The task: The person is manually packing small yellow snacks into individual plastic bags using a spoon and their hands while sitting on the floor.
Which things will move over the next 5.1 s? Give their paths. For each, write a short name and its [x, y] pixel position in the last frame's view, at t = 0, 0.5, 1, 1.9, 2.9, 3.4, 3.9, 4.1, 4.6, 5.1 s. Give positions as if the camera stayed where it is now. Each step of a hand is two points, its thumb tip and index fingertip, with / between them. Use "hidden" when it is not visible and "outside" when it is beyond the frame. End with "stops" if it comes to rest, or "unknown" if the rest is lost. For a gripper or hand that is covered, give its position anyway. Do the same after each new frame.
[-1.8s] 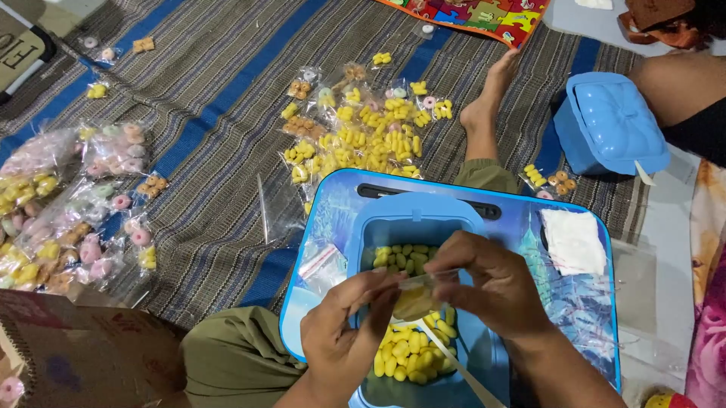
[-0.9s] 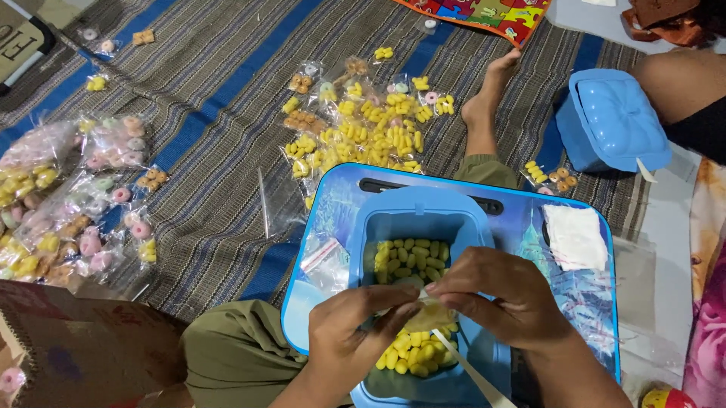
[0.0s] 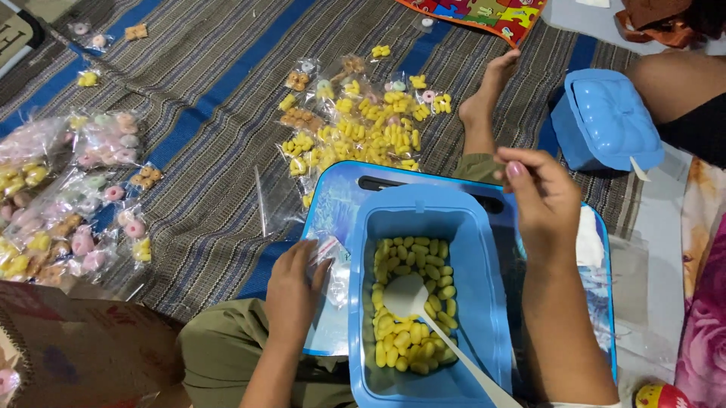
small clear plastic snack bag: hidden hidden hidden hidden [328, 266] [330, 263] [338, 250] [408, 259] [422, 263] [424, 271]
left hand: [327, 264]/[312, 243] [321, 257]/[313, 242] [323, 254]/[316, 247] [314, 267]/[323, 240] [321, 249]/[313, 245] [317, 240]/[318, 241] [323, 234]/[327, 235] [369, 242]/[372, 236] [403, 272]/[404, 245] [410, 273]/[411, 267]
right hand: [511, 171]/[505, 153] [529, 199]/[519, 186] [530, 201]/[521, 190] [528, 201]/[520, 190] [521, 201]/[514, 190] [504, 204]/[490, 198] [482, 219]/[469, 210] [454, 236]/[437, 216] [435, 255]/[429, 245] [435, 260]/[426, 248]

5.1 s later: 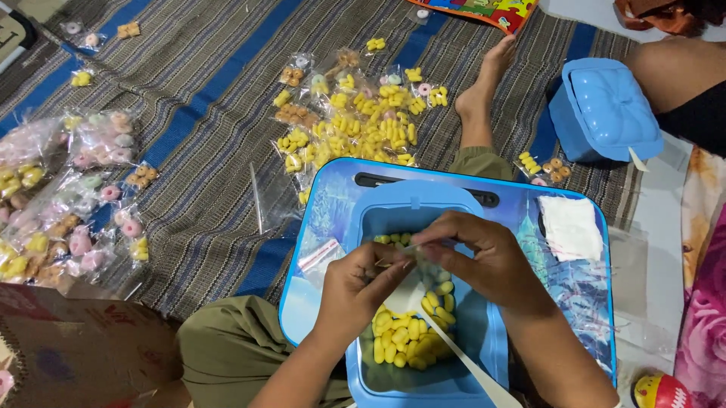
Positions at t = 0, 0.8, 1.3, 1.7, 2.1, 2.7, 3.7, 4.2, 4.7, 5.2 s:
small clear plastic snack bag: [417, 267] [418, 272] [418, 273] [418, 268] [411, 261] [408, 266] [376, 266] stops
white plastic spoon: [447, 341] [447, 341] [447, 341] [447, 341] [447, 341] [447, 341] [492, 297] [471, 296] [470, 273] [466, 281]
left hand: [404, 269]/[405, 263] [410, 265]/[410, 256] [413, 263]/[412, 253] [412, 266]/[413, 250] [420, 283]/[410, 242] [398, 262]/[401, 253] [352, 281]/[351, 268] [353, 283]/[353, 269] [355, 281]/[355, 269] [357, 273]/[357, 265]
right hand: [428, 256]/[419, 245] [428, 257]/[431, 257] [428, 256]/[433, 255] [432, 247]/[426, 244] [435, 244]/[428, 234] [438, 243]/[428, 221] [518, 318]/[495, 301] [492, 320]/[481, 305] [494, 275]/[485, 271] [490, 282]/[479, 285]

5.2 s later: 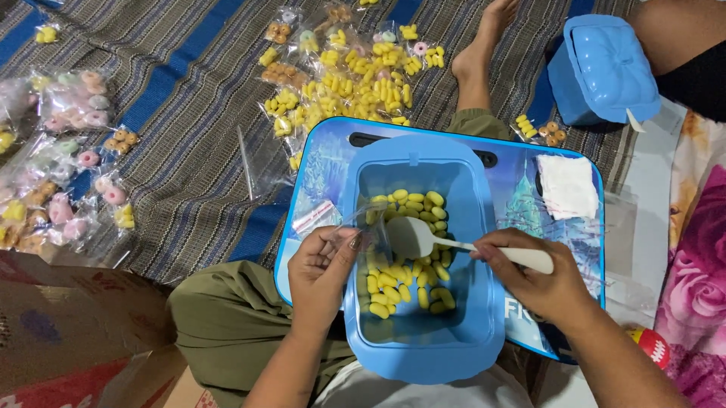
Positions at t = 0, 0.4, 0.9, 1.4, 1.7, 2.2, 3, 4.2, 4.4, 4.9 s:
small clear plastic snack bag: [373, 231] [374, 230] [364, 223] [381, 251] [390, 274] [391, 292] [396, 289] [400, 295] [401, 295] [407, 296]
white plastic spoon: [465, 246] [458, 274] [468, 257] [540, 237] [546, 226] [543, 229] [548, 223] [559, 226] [562, 228] [571, 226]
left hand: [355, 241]/[354, 234] [357, 237]/[357, 232] [344, 234]/[344, 229] [358, 268]/[363, 257] [383, 280]/[391, 277] [381, 282]/[388, 280] [382, 281]/[391, 274] [388, 272]/[395, 274] [385, 280]/[397, 274] [393, 281]/[399, 274]
right hand: [488, 248]/[477, 251] [481, 262]/[466, 274] [504, 244]/[492, 248] [598, 224]/[581, 227] [608, 205]/[591, 212] [597, 206]/[579, 212] [605, 203]/[589, 207] [617, 205]/[599, 206] [614, 207]/[596, 208] [629, 205]/[607, 208]

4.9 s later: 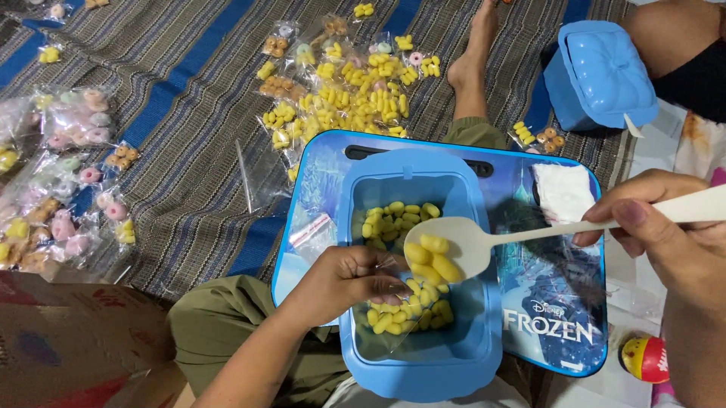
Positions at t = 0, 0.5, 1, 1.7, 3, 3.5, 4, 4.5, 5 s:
small clear plastic snack bag: [405, 300] [409, 295] [411, 288] [413, 264] [390, 233] [396, 234] [412, 232] [418, 228] [421, 227]
white plastic spoon: [567, 229] [567, 247] [558, 279] [511, 296] [515, 281] [446, 319] stops
left hand: [391, 285]/[397, 279] [396, 283]/[405, 265] [395, 282]/[411, 255] [399, 270]/[408, 240] [373, 248]/[374, 208] [385, 250]/[385, 207] [404, 253]/[405, 210] [401, 240]/[401, 223] [402, 236]/[397, 219]
right hand: [625, 207]/[603, 210] [635, 238]/[611, 238] [625, 307]/[613, 296] [589, 389]/[570, 364] [556, 320]/[565, 292] [481, 285]/[468, 257] [449, 230]/[445, 216] [449, 230]/[450, 217] [440, 236]/[442, 222]

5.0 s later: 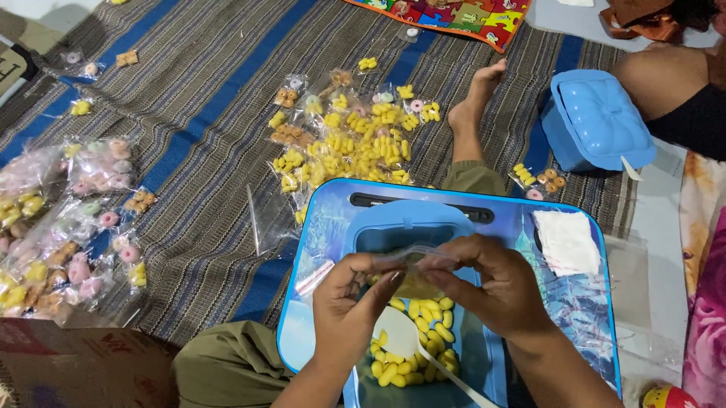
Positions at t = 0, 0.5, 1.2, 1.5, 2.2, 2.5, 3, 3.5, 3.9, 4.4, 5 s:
small clear plastic snack bag: [415, 273] [414, 274] [413, 274] [414, 278] [417, 283] [416, 284] [412, 297] [373, 294] [346, 296] [353, 293] [368, 290]
thin clear adhesive backing strip: hidden hidden hidden hidden hidden hidden hidden [501, 235] [510, 247] [522, 267] [517, 264]
left hand: [396, 282]/[392, 265] [398, 283]/[402, 265] [387, 278]/[393, 260] [395, 288]/[398, 258] [403, 296]/[406, 267] [403, 298]/[404, 265] [398, 306]/[405, 273] [344, 307]/[336, 274] [315, 304]/[305, 275] [323, 303]/[313, 275] [340, 300]/[330, 268]
right hand: [434, 283]/[436, 269] [437, 281]/[439, 264] [444, 272]/[444, 257] [437, 287]/[443, 275] [420, 268]/[415, 257] [422, 265]/[415, 257] [432, 274]/[432, 263] [530, 237]/[539, 235] [523, 255]/[523, 246] [534, 281]/[537, 265] [532, 281]/[536, 273]

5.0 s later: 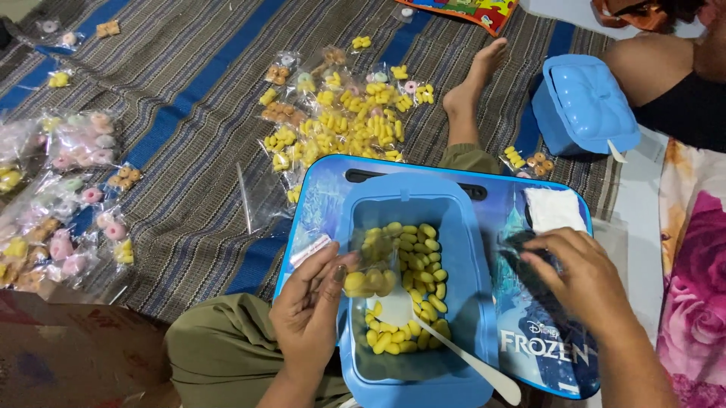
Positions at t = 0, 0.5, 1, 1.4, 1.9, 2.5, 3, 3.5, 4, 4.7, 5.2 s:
small clear plastic snack bag: [370, 269] [379, 267] [402, 269] [402, 266] [405, 280] [409, 299] [403, 289] [425, 284] [421, 293] [382, 266] hidden
left hand: [341, 279]/[332, 248] [348, 281]/[342, 251] [372, 280]/[372, 252] [378, 278]/[373, 248] [373, 280]/[378, 257] [373, 291]/[384, 267] [384, 300]/[372, 252] [401, 294]/[390, 269] [399, 300]/[392, 265] [348, 269]/[353, 256] [321, 151]/[300, 128]
right hand: [525, 264]/[529, 256] [548, 249]/[529, 236] [438, 262]/[432, 239] [428, 258]/[423, 243] [438, 265]/[429, 243] [458, 290]/[437, 283] [439, 285]/[424, 278] [425, 304]/[430, 266] [436, 284]/[437, 275] [479, 263]/[474, 254] [493, 263]/[486, 253]

